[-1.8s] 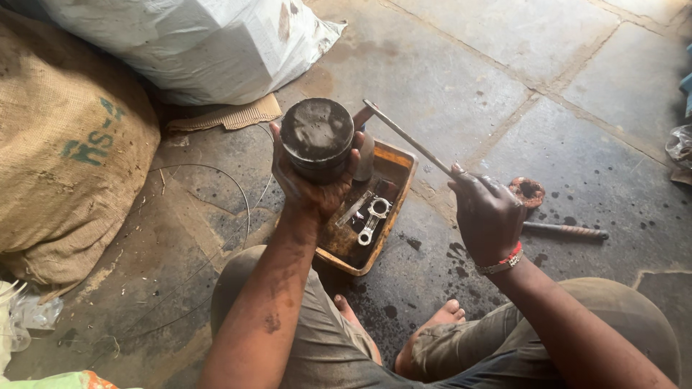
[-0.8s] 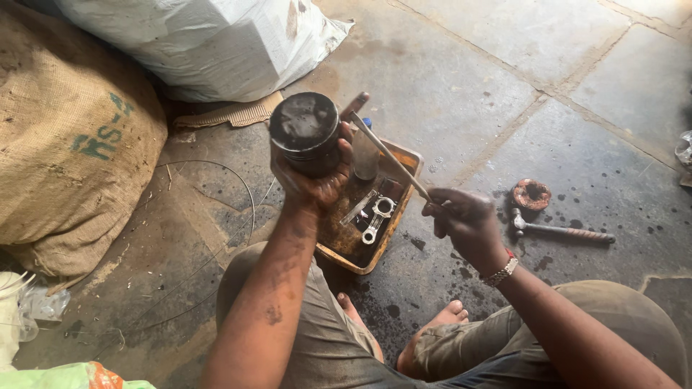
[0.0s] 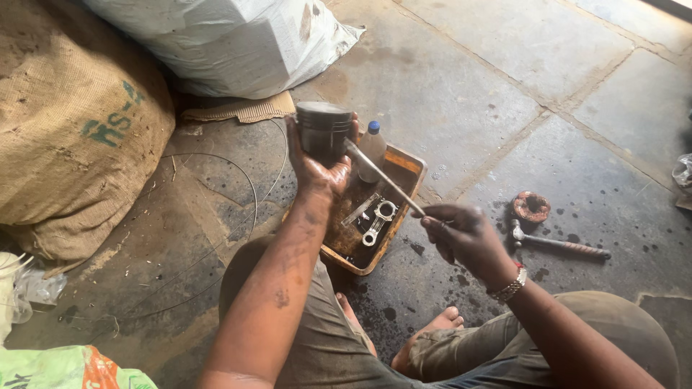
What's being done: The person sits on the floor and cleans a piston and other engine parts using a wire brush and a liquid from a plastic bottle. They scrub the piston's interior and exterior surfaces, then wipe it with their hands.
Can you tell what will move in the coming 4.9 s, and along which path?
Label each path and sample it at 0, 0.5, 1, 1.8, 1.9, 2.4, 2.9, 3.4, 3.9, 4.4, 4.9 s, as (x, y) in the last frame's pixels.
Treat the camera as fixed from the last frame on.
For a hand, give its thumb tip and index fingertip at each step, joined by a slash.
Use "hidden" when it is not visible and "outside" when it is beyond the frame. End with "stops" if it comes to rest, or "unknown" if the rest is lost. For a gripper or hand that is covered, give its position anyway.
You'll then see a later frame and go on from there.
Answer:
large black oily piston: (323, 129) (352, 130) (435, 181) (404, 175) (389, 157) (360, 142) (361, 147) (355, 149) (349, 150) (359, 153) (355, 146)
long metal screwdriver-like tool: (398, 190) (429, 167) (453, 138) (421, 164) (406, 176) (391, 198) (380, 211) (386, 207) (373, 187) (374, 190) (379, 200)
left hand: (284, 119)/(321, 112) (328, 111)/(349, 111) (418, 156)/(417, 167) (382, 145)/(413, 145) (363, 129)/(388, 129) (341, 123)/(353, 104) (339, 134)/(346, 115) (334, 136)/(345, 118) (326, 138)/(341, 121) (332, 142)/(340, 130) (345, 139)/(343, 118)
right hand: (428, 224)/(418, 221) (440, 207)/(431, 201) (423, 221)/(476, 170) (459, 185)/(440, 171) (464, 202)/(432, 186) (431, 229)/(416, 219) (396, 231)/(381, 205) (410, 227)/(390, 211) (388, 218)/(374, 204) (382, 221)/(375, 200) (394, 218)/(375, 199)

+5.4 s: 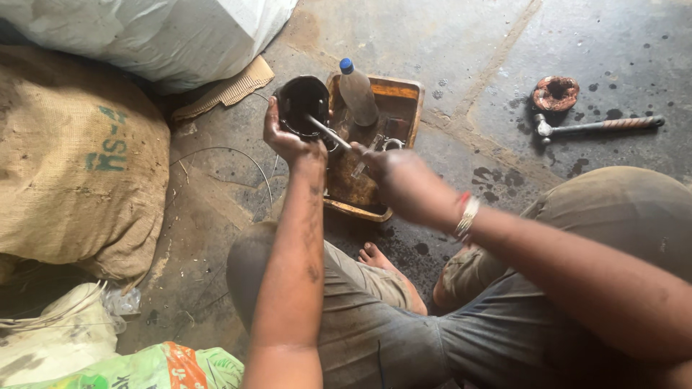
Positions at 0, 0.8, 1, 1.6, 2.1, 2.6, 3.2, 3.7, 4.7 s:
large black oily piston: (303, 106) (323, 108) (336, 110) (338, 109) (328, 106) (323, 148) (337, 146) (292, 121) (286, 135)
long metal screwdriver-like tool: (339, 140) (371, 135) (366, 133) (375, 126) (365, 126) (357, 159) (376, 160) (371, 200) (367, 187)
left hand: (269, 107)/(283, 98) (310, 96)/(310, 98) (313, 95)/(300, 85) (308, 100)/(316, 95) (297, 96)/(312, 96) (313, 120)/(345, 123) (327, 130)/(351, 115) (263, 115)/(293, 77) (269, 136)/(287, 115)
right hand: (374, 169)/(355, 152) (407, 168)/(392, 153) (400, 178)/(384, 138) (412, 161)/(385, 126) (405, 167)/(381, 127) (407, 168)/(380, 150) (431, 166)/(388, 152) (393, 198)/(381, 197) (401, 196)/(384, 200)

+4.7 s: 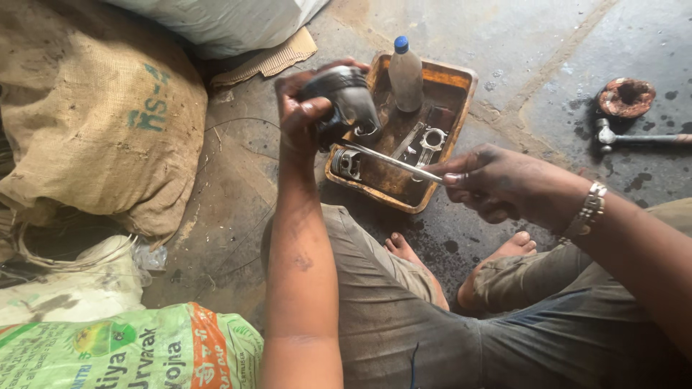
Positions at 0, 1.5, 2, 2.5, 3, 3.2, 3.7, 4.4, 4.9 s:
large black oily piston: (339, 103) (374, 92) (295, 83) (301, 68) (278, 77) (286, 62) (297, 66) (356, 92) (365, 111)
long metal screwdriver-like tool: (413, 170) (416, 145) (394, 151) (384, 143) (415, 145) (419, 146) (397, 169) (432, 121) (422, 141)
left hand: (323, 102)/(342, 81) (341, 83)/(366, 54) (274, 95)/(296, 72) (266, 86)/(287, 52) (251, 88)/(267, 56) (251, 79)/(271, 43) (262, 78)/(303, 37) (319, 87)/(364, 66) (337, 101)/(371, 76)
right hand: (450, 183)/(428, 185) (442, 162)/(419, 161) (435, 177)/(415, 164) (449, 166)/(411, 147) (461, 145)/(435, 142) (461, 172)/(445, 171) (433, 184)/(437, 199) (485, 135)/(461, 130) (448, 158)/(447, 163)

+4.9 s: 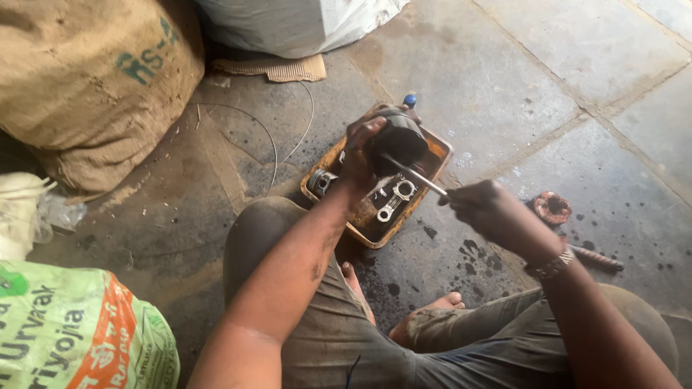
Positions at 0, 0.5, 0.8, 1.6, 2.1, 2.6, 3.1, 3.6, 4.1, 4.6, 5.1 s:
large black oily piston: (394, 140) (393, 131) (400, 143) (393, 129) (383, 120) (396, 141) (407, 141) (400, 173) (406, 158) (398, 132) (386, 156)
long metal screwdriver-like tool: (426, 183) (427, 189) (426, 195) (404, 193) (437, 174) (430, 191) (420, 185) (428, 195) (451, 189) (424, 185) (406, 208)
left hand: (378, 123)/(405, 115) (390, 123)/(400, 109) (391, 125)/(408, 115) (397, 132)/(392, 117) (369, 106)/(364, 98) (410, 140)/(404, 118) (385, 116)/(397, 135) (407, 150)/(409, 154) (415, 155)/(409, 149) (391, 120)/(415, 113) (376, 147)/(401, 137)
right hand: (445, 203)/(440, 207) (453, 209)/(445, 212) (443, 216)/(440, 228) (411, 210)/(410, 221) (451, 204)/(447, 220) (444, 209)/(441, 219) (431, 206)/(427, 221) (445, 206)/(451, 217) (463, 212)/(466, 209) (455, 203)/(455, 212) (420, 224)/(430, 248)

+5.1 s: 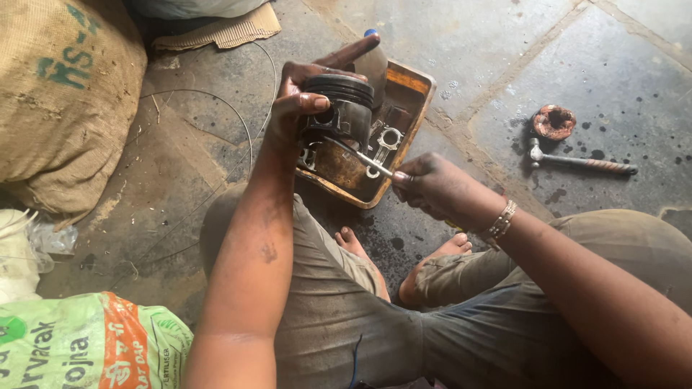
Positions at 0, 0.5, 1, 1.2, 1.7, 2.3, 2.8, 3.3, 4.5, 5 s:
large black oily piston: (337, 111) (344, 108) (358, 78) (357, 82) (366, 96) (356, 95) (358, 86) (361, 96) (284, 56) (268, 53)
long metal screwdriver-like tool: (375, 164) (375, 162) (378, 133) (393, 132) (384, 134) (390, 141) (385, 133) (375, 136) (364, 141) (375, 139)
left hand: (320, 103)/(351, 85) (311, 80)/(340, 68) (336, 64)/(343, 57) (350, 74)/(352, 61) (349, 70)/(355, 69) (348, 83)/(355, 54) (348, 76)/(356, 71) (336, 66)/(346, 61) (246, 58)/(280, 27) (232, 51)/(279, 21)
right hand: (393, 179)/(407, 203) (395, 174)/(412, 199) (396, 152)/(396, 171) (397, 162)/(408, 175) (400, 155)/(402, 171) (393, 152)/(398, 167) (395, 144)/(400, 163) (390, 147)/(394, 169) (399, 164)/(388, 145) (410, 152)/(406, 144)

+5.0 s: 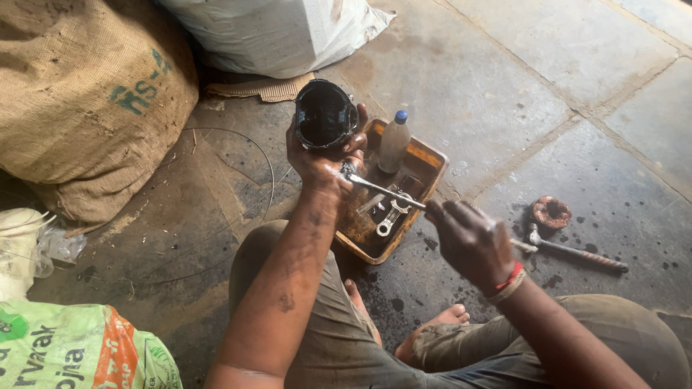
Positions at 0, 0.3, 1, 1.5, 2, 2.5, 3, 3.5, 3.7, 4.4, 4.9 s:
large black oily piston: (324, 116) (331, 120) (333, 122) (393, 143) (393, 146) (393, 142) (389, 145) (390, 154) (393, 163) (395, 154) (399, 160)
long metal screwdriver-like tool: (401, 198) (407, 205) (432, 182) (444, 171) (425, 184) (423, 183) (418, 179) (440, 159) (449, 185) (420, 174) (427, 184)
left hand: (296, 110)/(339, 94) (302, 110)/(347, 94) (300, 119)/(335, 99) (378, 131)/(386, 114) (381, 132)/(382, 110) (379, 132)/(378, 112) (378, 130)/(381, 110) (395, 137)/(387, 125) (400, 148)/(391, 135) (368, 136)/(386, 146) (390, 136)/(390, 148)
right hand: (431, 214)/(428, 206) (431, 221)/(431, 239) (454, 207)/(457, 223) (460, 191)/(470, 206) (441, 193)/(457, 194) (439, 189)/(449, 198) (435, 178)/(442, 193) (457, 171)/(453, 184) (456, 179)/(470, 193) (434, 189)/(437, 212) (439, 200)/(438, 219)

